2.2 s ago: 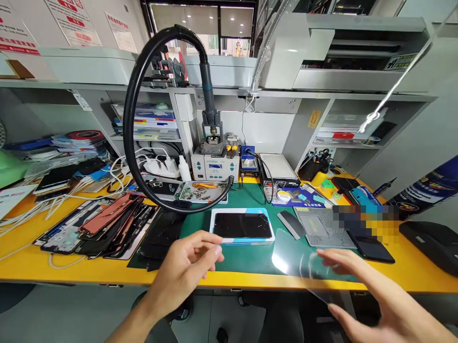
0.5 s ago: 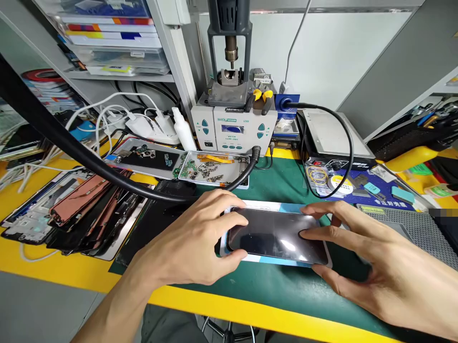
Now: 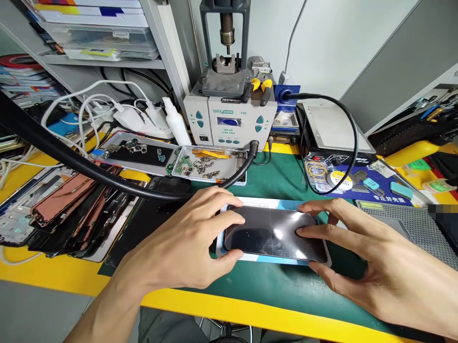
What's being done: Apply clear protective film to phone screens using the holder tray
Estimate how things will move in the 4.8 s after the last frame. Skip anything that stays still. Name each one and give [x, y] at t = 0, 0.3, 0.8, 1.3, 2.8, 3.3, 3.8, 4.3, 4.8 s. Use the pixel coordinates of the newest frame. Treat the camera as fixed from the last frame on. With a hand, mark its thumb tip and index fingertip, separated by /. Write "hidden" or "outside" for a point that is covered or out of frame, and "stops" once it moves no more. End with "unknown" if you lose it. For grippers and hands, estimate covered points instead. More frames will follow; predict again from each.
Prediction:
clear protective film: [273, 232] [275, 234] [276, 233] [273, 233] [265, 228] [252, 222] [261, 220] stops
black and grey squeegee card: [341, 221] [341, 221] [341, 221] [341, 221] [341, 221] [341, 221] [339, 219] [295, 248] [288, 230]
left hand: [237, 246]/[243, 227] [237, 247]/[243, 227] [211, 252]/[235, 239] [216, 253]/[238, 243] [250, 231]/[263, 204] [241, 219]/[248, 199] [245, 225]/[250, 200] [275, 322]/[291, 309] [273, 319]/[280, 305]
right hand: [314, 260]/[296, 231] [313, 260]/[294, 229] [312, 258]/[293, 228] [316, 256]/[297, 232] [326, 251]/[297, 221] [330, 261]/[303, 221] [368, 245]/[367, 218] [369, 310]/[335, 284] [331, 255]/[303, 236]

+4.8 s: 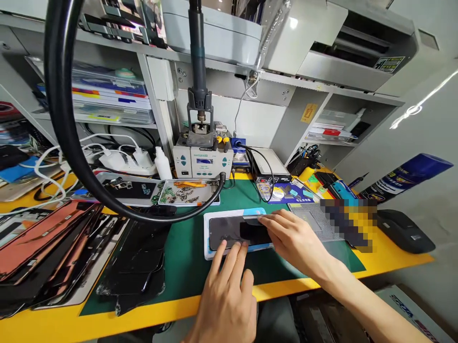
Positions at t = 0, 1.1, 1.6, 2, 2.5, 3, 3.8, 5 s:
black phone screen: [236, 232] [236, 232] [236, 232] [236, 232] [240, 230] [242, 230] [243, 230] [244, 239]
black and grey squeegee card: [253, 231] [223, 238] [218, 243] [291, 213] hidden hidden hidden hidden
left hand: [248, 284]/[252, 275] [270, 297]/[263, 268] [272, 305]/[266, 274] [219, 273]/[227, 257] [221, 244]/[229, 217] [221, 240]/[232, 212] [221, 242]/[232, 213] [218, 257]/[225, 215]
right hand: [272, 230]/[258, 225] [247, 237]/[232, 238] [237, 233]/[223, 233] [294, 213]/[290, 202] [279, 219]/[272, 209] [280, 222]/[269, 214] [280, 220]/[273, 215] [288, 248]/[280, 217]

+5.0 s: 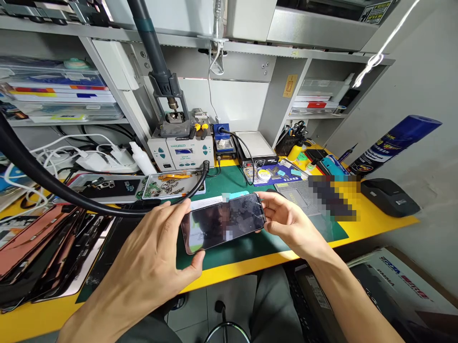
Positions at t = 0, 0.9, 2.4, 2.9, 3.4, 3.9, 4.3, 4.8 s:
clear protective film: [223, 222] [228, 218] [176, 268] [152, 330] outside [156, 329] [176, 289] [195, 273]
black phone screen: [223, 222] [228, 218] [176, 268] [152, 330] outside [156, 329] [176, 289] [195, 273]
left hand: [194, 242]/[191, 201] [194, 240]/[182, 201] [196, 291]/[199, 263] [198, 306]/[183, 258] [197, 314]/[195, 269] [204, 307]/[195, 271] [203, 294]/[196, 257] [207, 294]/[210, 261]
right hand: [261, 225]/[255, 197] [263, 223]/[259, 197] [248, 274]/[238, 259] [253, 276]/[243, 269] [254, 274]/[248, 277] [247, 277]/[253, 275] [243, 282]/[253, 271] [244, 291]/[255, 278]

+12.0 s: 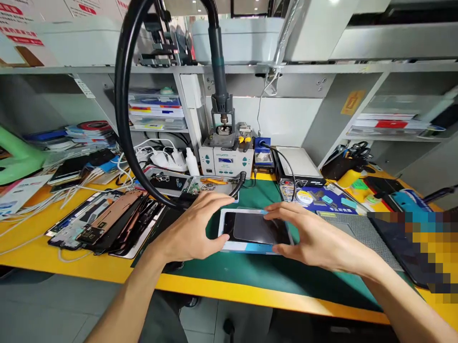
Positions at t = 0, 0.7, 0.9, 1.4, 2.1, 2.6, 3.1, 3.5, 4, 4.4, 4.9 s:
left hand: [225, 234]/[236, 202] [224, 232]/[229, 222] [224, 231]/[229, 221] [227, 230]/[232, 220] [227, 228]/[234, 219] [228, 228]/[234, 218] [229, 230]/[233, 223] [235, 234]/[243, 233] [267, 264]/[263, 238] [254, 272]/[266, 250] [259, 273]/[263, 252]

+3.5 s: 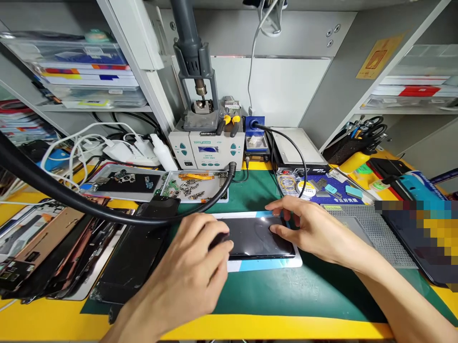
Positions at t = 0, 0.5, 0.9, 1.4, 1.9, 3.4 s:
left hand: [225, 256]/[235, 251] [270, 294]/[263, 255] [253, 308]/[268, 277] [260, 308]/[264, 279] [260, 309]/[264, 279] [302, 340]/[301, 294]
right hand: [275, 224]/[267, 210] [281, 222]/[270, 212] outside/[238, 292] [265, 285]/[267, 238] [260, 271]/[254, 233] [227, 308]/[233, 251]

